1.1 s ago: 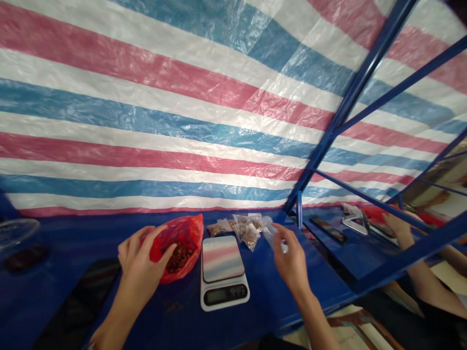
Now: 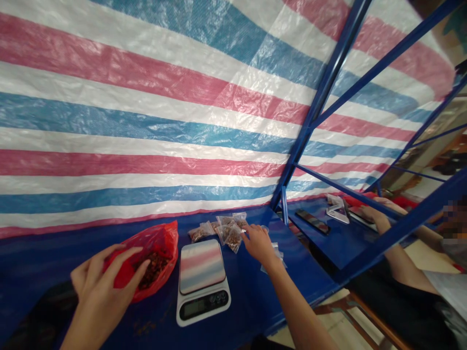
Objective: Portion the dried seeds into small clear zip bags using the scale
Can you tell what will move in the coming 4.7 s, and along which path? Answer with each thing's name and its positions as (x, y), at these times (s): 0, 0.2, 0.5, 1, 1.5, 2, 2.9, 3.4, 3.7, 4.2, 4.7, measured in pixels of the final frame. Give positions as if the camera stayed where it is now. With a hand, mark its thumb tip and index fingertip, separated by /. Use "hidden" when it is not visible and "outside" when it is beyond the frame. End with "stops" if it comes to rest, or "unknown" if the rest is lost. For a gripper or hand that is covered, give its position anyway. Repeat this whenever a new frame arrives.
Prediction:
small clear zip bag: (233, 237) (233, 237) (234, 244) (243, 235) (214, 246) (190, 268) (148, 250) (151, 257) (152, 254) (142, 255) (138, 254)
left hand: (141, 261)/(139, 251) (158, 265)/(158, 256) (178, 273)/(182, 262) (213, 284)/(218, 278) (210, 258)/(210, 254) (193, 264)/(192, 276) (123, 254)/(122, 248) (157, 265)/(156, 239) (155, 264)/(159, 241) (150, 265)/(150, 237) (149, 262)/(148, 234)
right hand: (244, 235)/(242, 231) (239, 237)/(241, 235) (241, 241)/(241, 234) (245, 232)/(241, 234) (211, 248)/(215, 235) (189, 265)/(193, 248) (163, 251)/(171, 244) (162, 254)/(163, 258) (162, 252)/(163, 250) (155, 252)/(157, 240) (154, 246)/(156, 238)

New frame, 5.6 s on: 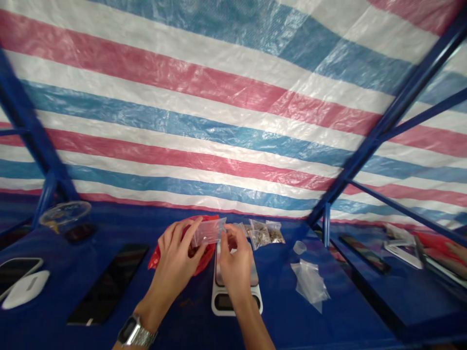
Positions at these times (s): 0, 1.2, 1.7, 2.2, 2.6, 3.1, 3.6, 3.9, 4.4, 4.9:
small clear zip bag: (209, 231) (302, 272) hidden hidden hidden hidden hidden hidden hidden hidden
small clear zip bag: (275, 232) (275, 232) (274, 230) (233, 244) (230, 251) (226, 252) (217, 248) (206, 238) (202, 234) (201, 231)
left hand: (203, 240)/(201, 219) (200, 247)/(203, 238) (196, 246)/(201, 239) (218, 245)/(219, 242) (225, 248)/(223, 252) (231, 247)/(227, 258) (216, 238)/(215, 242) (192, 229)/(193, 228) (197, 245)/(199, 226) (196, 241)/(200, 221)
right hand: (225, 232)/(222, 226) (312, 274)/(310, 265) (279, 234)/(280, 228) (247, 251)/(236, 244) (244, 256)/(236, 249) (228, 257)/(224, 269) (237, 242)/(234, 240) (217, 237)/(219, 233) (202, 237)/(204, 230) (207, 232)/(203, 230)

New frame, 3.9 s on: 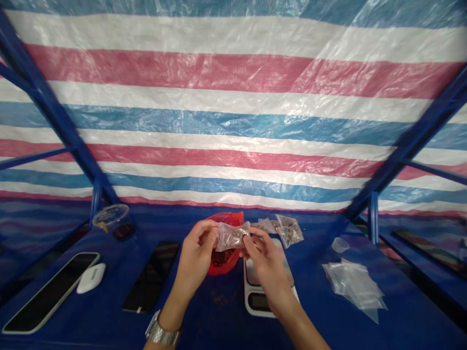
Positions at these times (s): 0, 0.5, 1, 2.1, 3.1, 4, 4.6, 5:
small clear zip bag: (232, 236) (227, 232) (225, 229) (238, 247) (345, 267) hidden hidden hidden
small clear zip bag: (289, 230) (289, 230) (289, 230) (289, 230) (289, 230) (289, 230) (267, 255) (255, 247)
left hand: (218, 228)/(218, 226) (224, 243)/(224, 223) (222, 238)/(225, 219) (229, 248)/(238, 226) (231, 253)/(240, 234) (264, 265)/(270, 256) (265, 249)/(261, 256) (243, 236)/(242, 242)
right hand: (245, 235)/(245, 231) (228, 235)/(229, 228) (233, 231)/(228, 228) (240, 256)/(231, 246) (347, 264)/(348, 254) (290, 241)/(288, 240) (277, 256)/(274, 261) (277, 243)/(269, 236)

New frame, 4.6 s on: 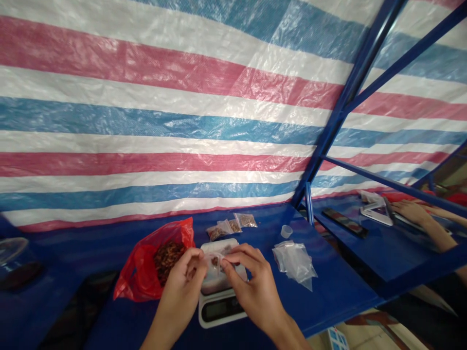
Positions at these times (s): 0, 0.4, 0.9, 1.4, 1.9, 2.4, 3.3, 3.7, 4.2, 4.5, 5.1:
small clear zip bag: (215, 262) (203, 257) (184, 241) (171, 237) (171, 240) (173, 238) (252, 232) (291, 240) (288, 246) hidden hidden
left hand: (212, 257)/(210, 265) (189, 249)/(190, 254) (159, 247)/(154, 238) (175, 252)/(169, 229) (172, 249)/(168, 230) (170, 249)/(169, 230) (173, 265)/(178, 243) (170, 260)/(176, 243) (168, 263)/(176, 247) (168, 260)/(175, 245) (181, 263)/(193, 249)
right hand: (224, 262)/(221, 267) (223, 248)/(220, 241) (193, 241)/(197, 235) (175, 241)/(164, 234) (176, 233)/(168, 228) (178, 232)/(172, 224) (265, 239)/(269, 225) (307, 249)/(302, 234) (291, 254)/(288, 243) (278, 228)/(275, 222) (244, 216)/(244, 212)

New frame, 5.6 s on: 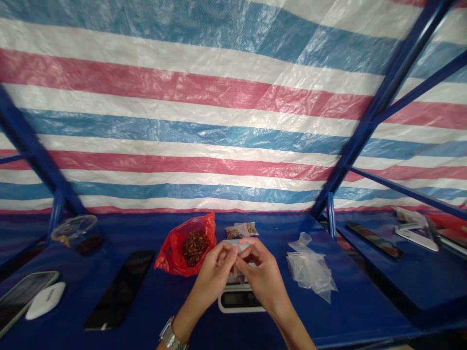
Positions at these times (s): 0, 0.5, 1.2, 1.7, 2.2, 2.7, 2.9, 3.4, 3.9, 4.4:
small clear zip bag: (238, 259) (230, 268) (227, 267) (222, 265) (228, 258) (229, 255) (225, 252) (197, 230) (195, 229) (191, 227)
left hand: (241, 248)/(238, 260) (235, 253)/(232, 265) (231, 253)/(229, 260) (225, 254)/(223, 264) (221, 252)/(220, 263) (221, 259)/(223, 266) (214, 245)/(214, 255) (191, 238)/(186, 222) (197, 237)/(195, 222) (197, 237)/(193, 220)
right hand: (232, 255)/(238, 244) (228, 261)/(232, 239) (224, 259)/(242, 229) (225, 260)/(239, 233) (237, 251)/(245, 230) (234, 257)/(239, 235) (236, 246)/(242, 229) (207, 235)/(214, 224) (201, 230)/(201, 214) (201, 223)/(194, 210)

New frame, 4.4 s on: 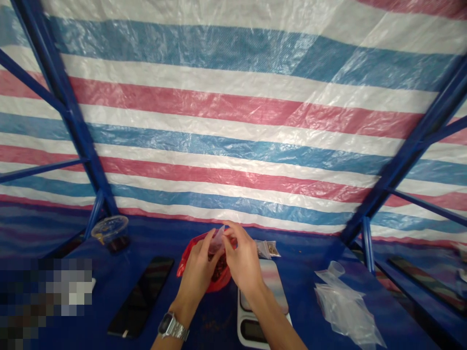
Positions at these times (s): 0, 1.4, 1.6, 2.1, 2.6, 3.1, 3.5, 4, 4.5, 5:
small clear zip bag: (218, 240) (325, 280) stops
small clear zip bag: hidden (255, 247) (260, 242) (249, 267) (247, 265) (250, 267) (250, 262) stops
left hand: (219, 250)/(215, 231) (223, 260)/(230, 249) (224, 261)/(231, 254) (255, 266)/(250, 277) (252, 269)/(247, 273) (250, 267)/(250, 274) (249, 265)/(251, 268) (256, 270)/(253, 274) (253, 271)/(257, 272) (250, 266)/(248, 272)
right hand: (227, 236)/(220, 222) (264, 247)/(265, 253) (261, 241)/(258, 247) (249, 278)/(250, 281) (243, 278)/(251, 270) (252, 277)/(258, 269) (250, 276)/(252, 259) (251, 273)/(255, 258) (250, 270)/(248, 262) (248, 274)/(249, 249)

